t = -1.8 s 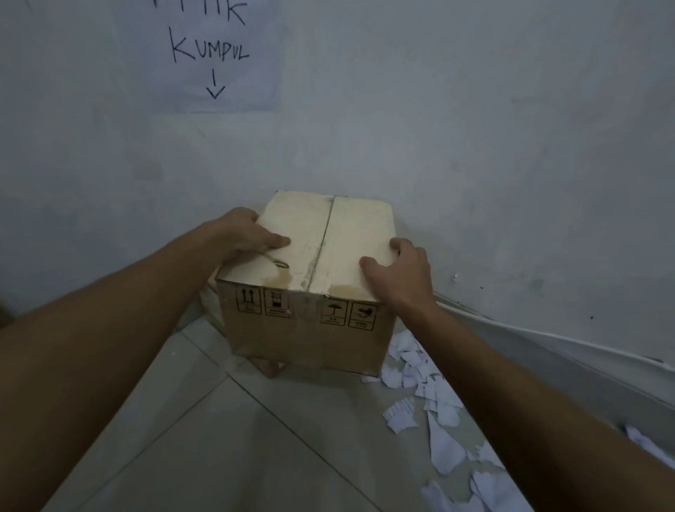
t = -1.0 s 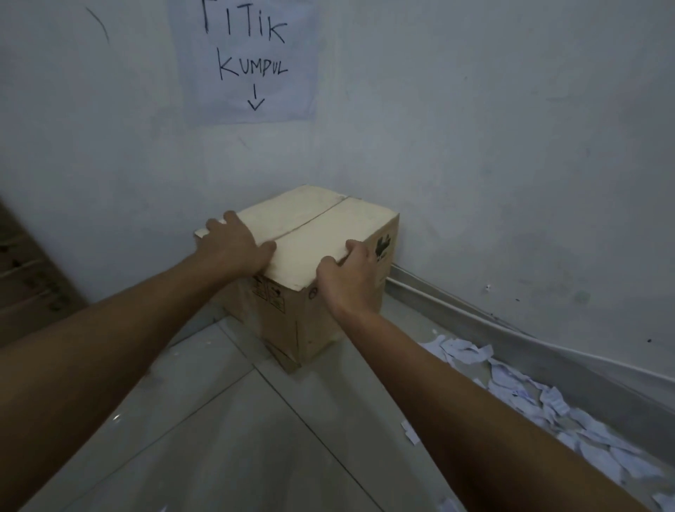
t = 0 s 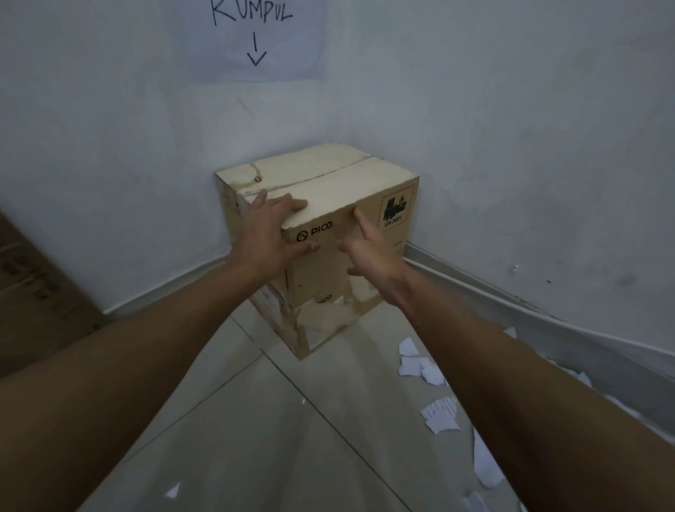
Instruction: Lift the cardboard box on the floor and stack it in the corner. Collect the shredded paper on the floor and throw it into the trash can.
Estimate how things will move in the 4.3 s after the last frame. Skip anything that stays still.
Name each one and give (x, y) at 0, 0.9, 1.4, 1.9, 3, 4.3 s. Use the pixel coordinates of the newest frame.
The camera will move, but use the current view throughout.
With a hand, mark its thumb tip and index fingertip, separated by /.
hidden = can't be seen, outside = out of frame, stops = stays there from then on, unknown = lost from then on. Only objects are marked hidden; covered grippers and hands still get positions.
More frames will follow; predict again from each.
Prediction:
bunch of torn white paper: (425, 369) (425, 369) (425, 369) (425, 369) (444, 400) (435, 400)
left hand: (317, 246)/(300, 201) (324, 237)/(316, 207) (412, 311)/(415, 308) (430, 365)/(424, 349) (449, 368)/(438, 345) (438, 380)/(440, 364)
right hand: (336, 242)/(353, 205) (351, 251)/(354, 220) (440, 317)/(425, 317) (473, 349)/(461, 342) (483, 343)/(479, 329) (446, 413)/(459, 355)

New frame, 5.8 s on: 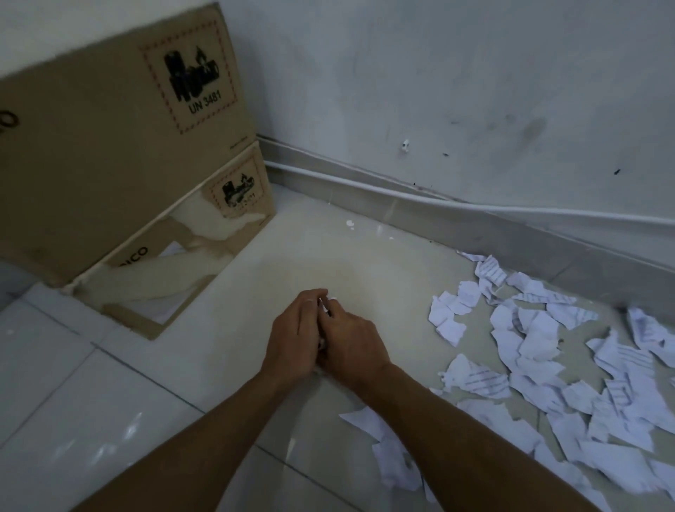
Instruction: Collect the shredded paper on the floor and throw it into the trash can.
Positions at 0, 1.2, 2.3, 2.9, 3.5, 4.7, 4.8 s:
bunch of torn white paper: (322, 325) outside hidden outside outside hidden hidden

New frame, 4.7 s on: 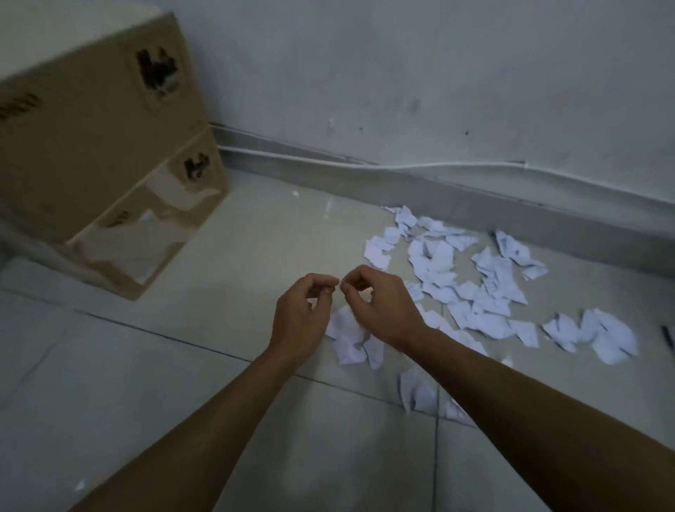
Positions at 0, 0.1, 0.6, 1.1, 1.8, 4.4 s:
bunch of torn white paper: (422, 277) (422, 277) (415, 286) (407, 268) (398, 295) (345, 297)
left hand: (325, 289)/(337, 284) (338, 308)/(347, 299) (385, 324)/(372, 293) (406, 291)/(380, 261) (400, 299)/(381, 269) (355, 268)/(351, 267)
right hand: (345, 286)/(344, 287) (366, 319)/(366, 300) (379, 335)/(387, 300) (402, 228)/(401, 213) (401, 258)/(391, 262) (351, 283)/(344, 267)

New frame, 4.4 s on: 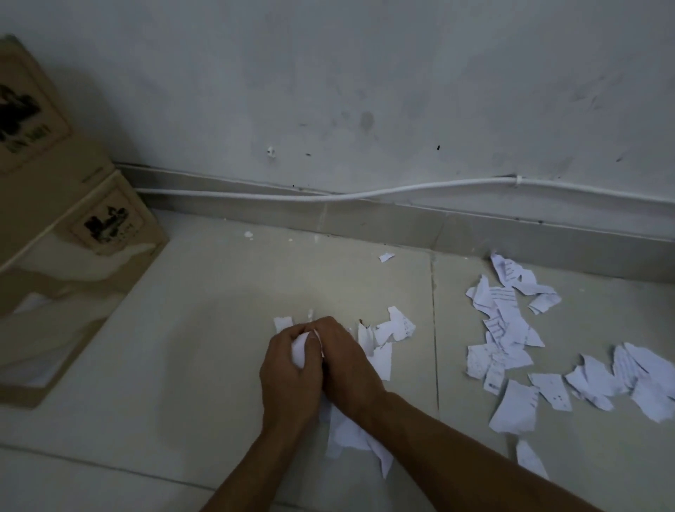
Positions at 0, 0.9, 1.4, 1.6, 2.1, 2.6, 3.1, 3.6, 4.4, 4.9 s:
bunch of torn white paper: (316, 354) (74, 318) outside hidden hidden hidden hidden hidden hidden hidden
left hand: (310, 337)/(310, 330) outside unknown
right hand: (314, 348)/(303, 328) outside unknown

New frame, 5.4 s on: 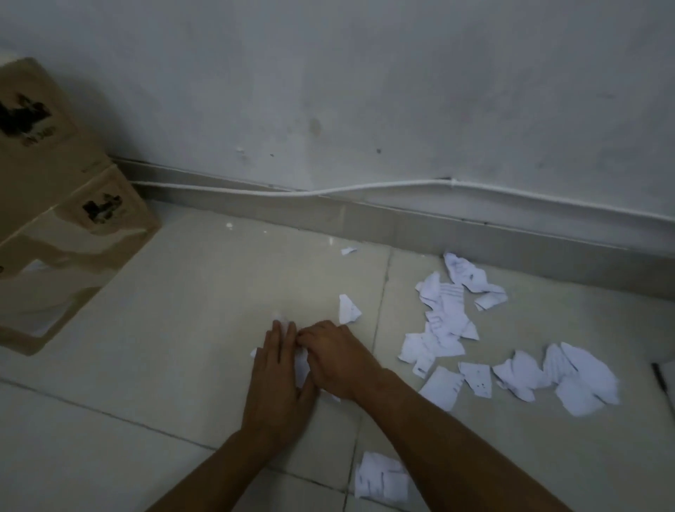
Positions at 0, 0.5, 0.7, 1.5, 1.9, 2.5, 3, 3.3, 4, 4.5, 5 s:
bunch of torn white paper: (447, 311) (435, 315) (425, 314) (386, 314) (387, 320) (381, 349) (369, 334) (362, 331) (362, 333) (347, 347) (290, 284)
left hand: (316, 365)/(290, 326) (392, 346)/(384, 311) (369, 313)/(359, 284) (367, 281)/(366, 264) (374, 302)/(370, 277) (379, 333)/(377, 308) (364, 327)/(376, 314) (361, 326)/(365, 314) (361, 323)/(361, 282) (330, 312)/(335, 293) (224, 294)/(230, 270)
right hand: (309, 356)/(305, 349) (436, 292)/(447, 265) (432, 278)/(450, 259) (410, 273)/(417, 257) (392, 299)/(398, 281) (352, 396)/(393, 320) (355, 332)/(355, 283) (353, 332)/(352, 307) (339, 352)/(347, 320) (340, 330)/(352, 335) (265, 275)/(283, 295)

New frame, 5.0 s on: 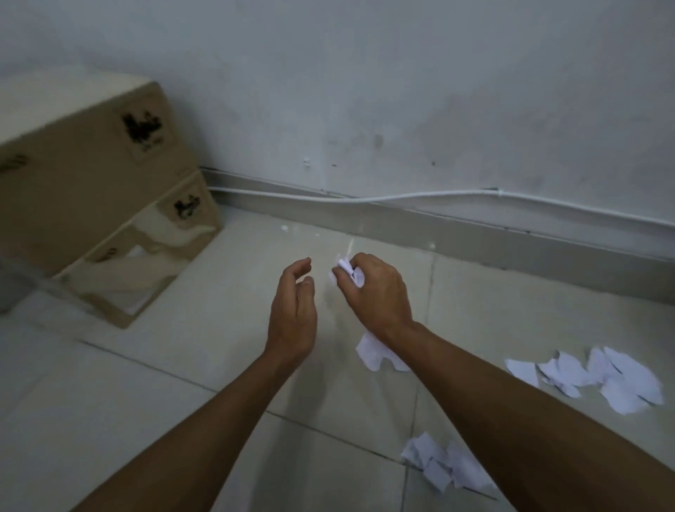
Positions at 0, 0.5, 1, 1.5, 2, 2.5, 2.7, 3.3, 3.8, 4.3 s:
bunch of torn white paper: (353, 278) (85, 302) outside hidden hidden hidden hidden hidden hidden hidden
small bunch of white paper scraps: (445, 464) (445, 464) (445, 464) (445, 464) (445, 464) (445, 464) (445, 464) (445, 464) (445, 464) (446, 446)
left hand: (306, 279)/(308, 261) (17, 339)/(29, 315) unknown
right hand: (339, 265)/(353, 284) (38, 310)/(88, 323) outside unknown

